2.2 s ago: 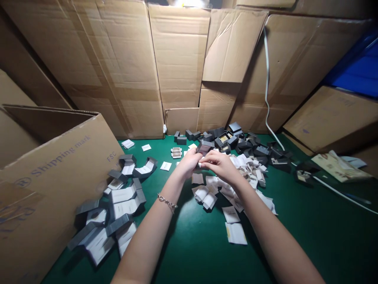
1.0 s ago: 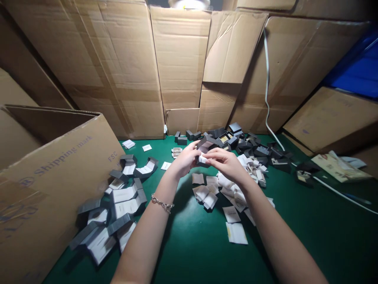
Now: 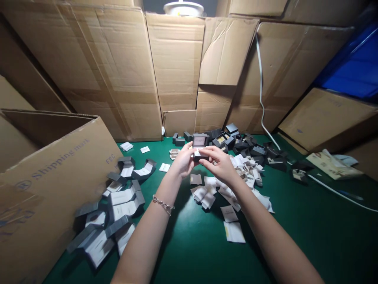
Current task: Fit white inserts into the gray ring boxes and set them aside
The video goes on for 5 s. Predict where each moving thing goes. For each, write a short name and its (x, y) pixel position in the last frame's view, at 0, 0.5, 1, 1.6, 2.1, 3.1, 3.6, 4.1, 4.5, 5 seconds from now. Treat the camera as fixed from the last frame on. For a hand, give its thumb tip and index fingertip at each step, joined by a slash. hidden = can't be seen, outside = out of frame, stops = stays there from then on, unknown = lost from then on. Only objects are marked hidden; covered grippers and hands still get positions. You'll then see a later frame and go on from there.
gray ring box: (200, 147) (198, 141) (213, 158) (209, 157) (207, 153) (205, 155) (205, 155) (207, 151) (211, 152) (213, 152)
white folded insert: (198, 153) (204, 140) (214, 147) (208, 149) (207, 148) (214, 146) (212, 148) (214, 147) (217, 148) (222, 148)
left hand: (199, 150)/(198, 141) (204, 146)/(197, 134) (214, 157)/(215, 146) (213, 156)/(212, 152) (212, 154)/(209, 148) (213, 153)/(209, 150) (211, 152)/(211, 151) (208, 143)/(212, 142) (213, 147)/(212, 140) (214, 151)/(211, 140)
right hand: (201, 159)/(196, 151) (203, 150)/(212, 135) (213, 153)/(214, 139) (212, 152)/(206, 148) (214, 152)/(208, 149) (224, 146)/(218, 144) (220, 148)/(212, 146) (212, 151)/(213, 134) (212, 159)/(214, 139) (213, 156)/(221, 141)

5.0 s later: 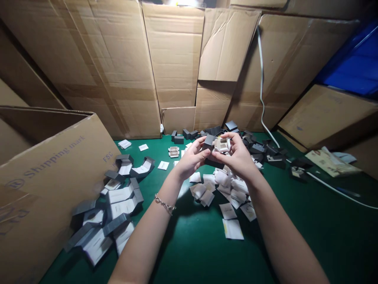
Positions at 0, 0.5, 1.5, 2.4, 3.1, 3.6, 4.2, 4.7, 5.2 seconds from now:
gray ring box: (212, 149) (210, 147) (209, 148) (208, 148) (210, 148) (211, 148) (210, 148) (212, 156) (209, 162)
white folded insert: (221, 145) (219, 146) (217, 143) (217, 142) (217, 140) (218, 141) (216, 141) (213, 145) (210, 148)
left hand: (213, 148)/(210, 137) (212, 150)/(209, 136) (212, 149)/(208, 140) (211, 147)/(208, 141) (213, 148)/(210, 140) (216, 148)/(209, 141) (215, 149)/(209, 140) (210, 144)/(211, 144) (209, 143)/(212, 150)
right hand: (212, 153)/(220, 138) (208, 154)/(218, 140) (209, 153)/(216, 131) (209, 151)/(222, 130) (212, 145)/(221, 138) (213, 145)/(219, 139) (211, 147)/(217, 140) (216, 145)/(212, 141) (216, 148)/(211, 148)

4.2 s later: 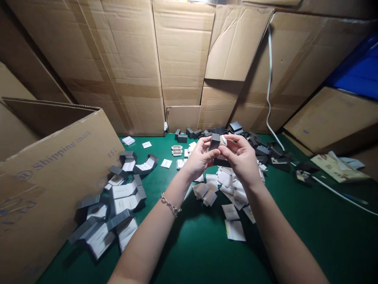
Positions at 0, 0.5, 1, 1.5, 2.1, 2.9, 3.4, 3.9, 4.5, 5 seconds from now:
gray ring box: (217, 148) (219, 156) (216, 161) (223, 161) (231, 160) (239, 158) (236, 157) (219, 162) (222, 159) (222, 162)
white folded insert: (223, 140) (220, 145) (217, 148) (219, 152) (222, 154) (228, 154) (225, 153) (214, 159) (218, 149) (220, 151)
left hand: (222, 149)/(215, 139) (217, 143)/(216, 143) (216, 142)/(217, 150) unknown
right hand: (218, 146)/(223, 139) (222, 145)/(219, 141) (223, 148)/(218, 147) (222, 149)/(217, 152) (221, 145)/(220, 149) (226, 153)/(222, 142) (225, 150)/(219, 140) (217, 148)/(212, 143) (217, 147)/(218, 160) (217, 153)/(215, 162)

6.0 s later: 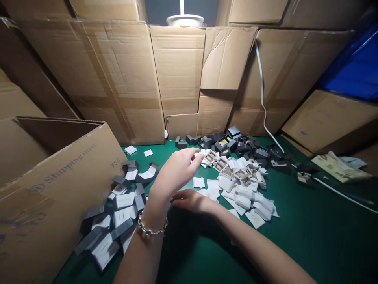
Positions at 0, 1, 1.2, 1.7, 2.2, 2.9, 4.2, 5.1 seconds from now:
gray ring box: (168, 200) (150, 200) stops
gray ring box: (262, 154) (262, 154) (262, 154) (259, 147) (202, 155) (191, 151) (206, 171) (207, 169)
flat white card insert: (199, 182) (199, 182) (199, 182) (199, 182) (199, 182) (198, 183) (212, 165) (216, 164)
left hand: (203, 154)/(203, 156) (199, 167)/(196, 166) (200, 168)/(197, 166) (203, 168)/(201, 165) (208, 158)/(205, 141) (185, 136)/(192, 134) (207, 148)/(213, 153) (213, 150)/(217, 152)
right hand: (173, 201)/(170, 198) (259, 160)/(256, 160) (255, 159)/(254, 162) (259, 150)/(255, 145) (212, 161)/(210, 149) (199, 186)/(199, 181) (215, 160)/(211, 163) (214, 162)/(210, 165)

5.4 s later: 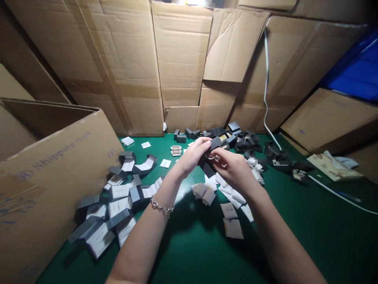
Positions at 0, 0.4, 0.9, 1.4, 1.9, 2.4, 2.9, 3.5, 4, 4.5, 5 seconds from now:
gray ring box: (211, 155) (210, 155) (197, 149) (196, 147) (207, 150) (209, 153) (207, 148) (189, 134) (189, 135) (194, 139) (204, 154)
flat white card insert: (214, 158) (205, 155) (192, 151) (198, 151) hidden hidden hidden (192, 136) (192, 136) (195, 139) (206, 156)
white folded insert: (209, 196) (209, 196) (209, 196) (209, 196) (209, 196) (209, 196) (209, 196) (209, 196) (205, 193) (215, 160) hidden
left hand: (210, 141)/(214, 144) (210, 141)/(213, 144) (199, 133)/(204, 138) (206, 142)/(200, 140) (210, 145)/(210, 141) (213, 150)/(214, 145) (211, 146)/(207, 141) (187, 138)/(183, 133) (187, 137)/(184, 133) (189, 136)/(188, 134) (209, 151)/(210, 148)
right hand: (213, 161)/(208, 161) (208, 163)/(206, 166) (197, 175)/(188, 162) (213, 152)/(213, 155) (209, 155)/(204, 151) (209, 153)/(206, 150) (209, 152)/(206, 148) (210, 170)/(206, 166) (202, 197)/(196, 182) (210, 170)/(209, 157) unknown

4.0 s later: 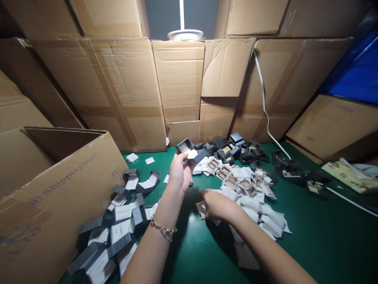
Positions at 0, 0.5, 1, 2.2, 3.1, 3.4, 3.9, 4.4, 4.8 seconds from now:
gray ring box: (191, 151) (196, 155) (206, 171) (199, 158) (203, 154) (208, 155) (208, 153) (211, 155) (214, 156)
flat white card insert: (192, 155) (196, 158) (207, 175) hidden hidden hidden hidden hidden hidden
white folded insert: (211, 213) (218, 177) hidden (226, 154) (211, 163) (216, 161) (212, 164) (214, 165) (216, 168)
left hand: (189, 154)/(185, 149) (191, 152)/(190, 150) (212, 167)/(212, 164) (201, 153)/(198, 145) (208, 154)/(202, 147) (213, 157)/(214, 155) (204, 153)/(211, 148) (210, 156)/(209, 147) (213, 157)/(211, 149)
right hand: (209, 216)/(202, 199) (215, 186)/(213, 173) unknown

